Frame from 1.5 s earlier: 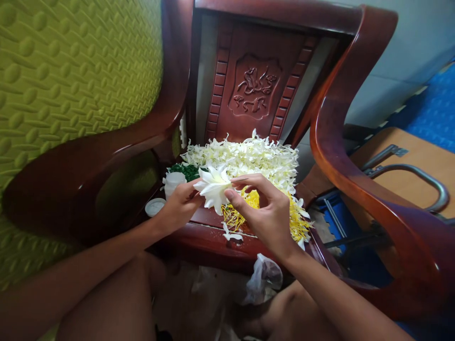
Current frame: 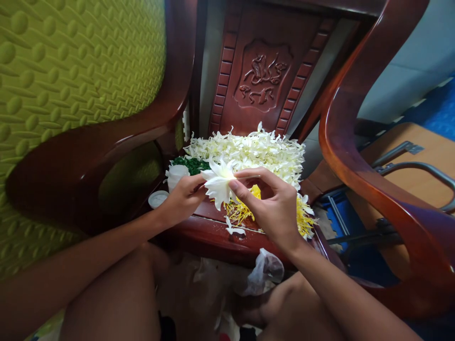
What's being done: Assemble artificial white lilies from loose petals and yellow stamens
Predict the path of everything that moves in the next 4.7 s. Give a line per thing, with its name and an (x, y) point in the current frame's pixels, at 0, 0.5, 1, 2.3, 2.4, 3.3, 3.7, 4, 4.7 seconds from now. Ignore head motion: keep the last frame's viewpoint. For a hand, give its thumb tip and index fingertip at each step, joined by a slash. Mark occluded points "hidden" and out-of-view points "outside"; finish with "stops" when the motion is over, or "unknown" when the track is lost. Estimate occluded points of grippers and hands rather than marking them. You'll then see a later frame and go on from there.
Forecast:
white artificial lily: (220, 182) (216, 187) (213, 180) (233, 196) (235, 197) (241, 192) stops
left hand: (211, 190)/(212, 197) (209, 192)/(204, 205) (212, 190)/(205, 196) (234, 200)/(225, 208) (232, 200)/(229, 205) (239, 181)/(230, 183) (238, 180)/(229, 182) (241, 182)/(230, 186) (245, 188)/(232, 188)
right hand: (231, 183)/(233, 177) (228, 188)/(229, 189) (257, 176)/(254, 171) (273, 198)/(256, 170) (257, 195)/(246, 181) (248, 190)/(249, 187) (249, 188)/(251, 186) (244, 191)/(245, 189) (244, 190)/(245, 192)

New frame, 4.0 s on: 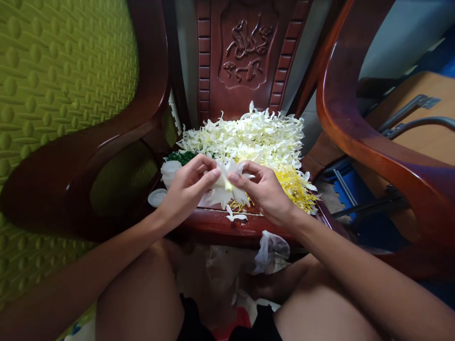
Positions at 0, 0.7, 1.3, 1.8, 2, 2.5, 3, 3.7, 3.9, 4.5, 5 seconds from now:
left hand: (224, 170)/(215, 176) (228, 176)/(218, 177) (230, 175)/(217, 176) (225, 168)/(212, 176) (232, 176)/(216, 178) (229, 174)/(216, 178) (232, 174)/(218, 177) (229, 171)/(220, 169) stops
right hand: (227, 179)/(232, 177) (227, 178)/(232, 179) (228, 173)/(240, 181) (234, 169)/(239, 174) (232, 170)/(234, 165) (231, 172)/(235, 173) (229, 172)/(233, 175) (233, 174)/(237, 172) (231, 177)/(233, 164) (233, 174)/(236, 164) (233, 173)/(237, 162)

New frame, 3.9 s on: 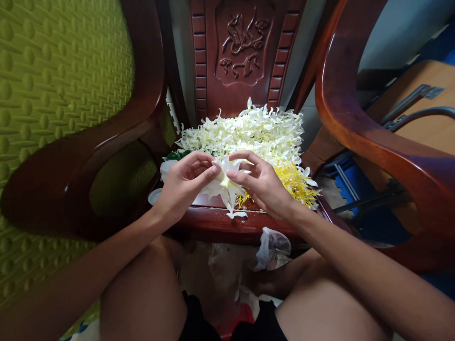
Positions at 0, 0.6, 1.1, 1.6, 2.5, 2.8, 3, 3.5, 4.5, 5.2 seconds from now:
white artificial lily: (224, 180) (226, 181) (227, 178) (226, 176) (228, 175) (229, 175) (228, 176) (230, 175) (232, 172) (228, 176)
left hand: (225, 168)/(216, 166) (222, 166)/(215, 170) (223, 169)/(217, 167) (221, 169)/(217, 173) (223, 168)/(219, 177) (226, 169)/(219, 172) stops
right hand: (227, 174)/(229, 161) (230, 171)/(233, 161) (230, 170)/(234, 159) (230, 173)/(236, 158) (232, 165)/(236, 154) (232, 165)/(234, 154) (231, 165)/(234, 153) (233, 164)/(237, 151) (238, 159)/(240, 145) (234, 168)/(234, 151)

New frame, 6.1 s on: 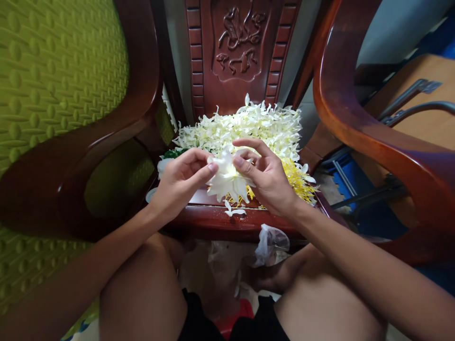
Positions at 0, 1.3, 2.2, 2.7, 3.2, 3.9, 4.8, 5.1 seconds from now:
white artificial lily: (227, 174) (222, 174) (221, 175) (215, 167) (215, 168) (218, 171) (221, 173) (223, 175)
left hand: (220, 165)/(217, 167) (224, 171)/(216, 161) (233, 177)/(213, 170) (219, 167)/(199, 163) (219, 169)/(200, 165) (224, 176)/(208, 170) (221, 168)/(204, 165) (228, 171)/(213, 159)
right hand: (233, 161)/(233, 145) (228, 169)/(224, 153) (224, 164)/(227, 160) (225, 176)/(224, 169) (228, 172)/(226, 169) (222, 173)/(228, 173) (231, 164)/(231, 150) (229, 165)/(229, 151)

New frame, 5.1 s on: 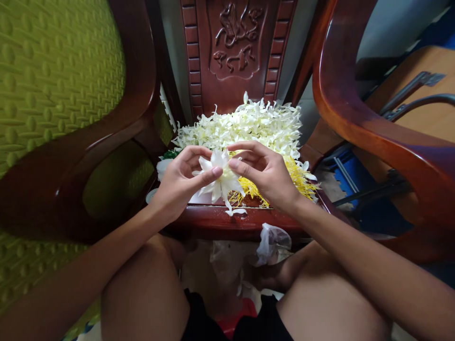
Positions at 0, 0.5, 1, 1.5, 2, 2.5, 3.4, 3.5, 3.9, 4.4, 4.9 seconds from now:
white artificial lily: (222, 175) (219, 179) (219, 174) (217, 170) (213, 168) (216, 171) stops
left hand: (226, 171)/(211, 159) (223, 170)/(209, 165) (222, 168)/(204, 162) (221, 167)/(206, 155) (217, 161)/(205, 156) stops
right hand: (227, 164)/(227, 151) (226, 167)/(231, 166) (226, 169)/(233, 159) (228, 162)/(234, 160) (226, 171)/(231, 151) (229, 160)/(229, 151) (223, 171)/(228, 155) (224, 170)/(228, 151) (225, 165)/(227, 152) (224, 171)/(228, 155) (229, 160)/(229, 147)

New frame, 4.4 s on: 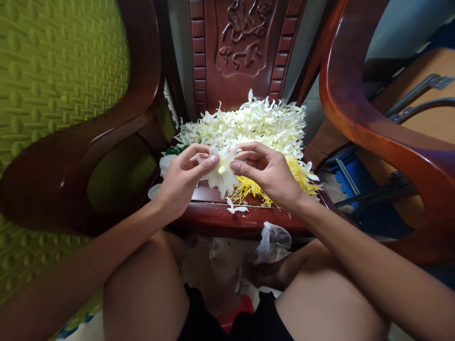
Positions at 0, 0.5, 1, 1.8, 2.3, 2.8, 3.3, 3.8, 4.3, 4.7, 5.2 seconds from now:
white artificial lily: (222, 169) (221, 167) (218, 168) (218, 169) (219, 170) (216, 167) (212, 161) (211, 163) (215, 163) (218, 168) (221, 172)
left hand: (223, 157)/(215, 158) (225, 157)/(219, 156) (230, 165)/(221, 158) (230, 167)/(221, 162) (230, 169)/(222, 163) (225, 160)/(220, 155) (217, 150)/(214, 149) (217, 151)/(214, 152) (218, 153)/(214, 156) (218, 162)/(215, 162) (218, 156)/(213, 158)
right hand: (230, 167)/(234, 152) (236, 157)/(235, 143) (231, 161)/(231, 147) (229, 164)/(235, 168) (226, 166)/(229, 166) (234, 160)/(236, 162) (227, 169)/(232, 149) (226, 171)/(227, 143) (224, 177)/(226, 148) (224, 174)/(228, 157) (227, 168)/(231, 159)

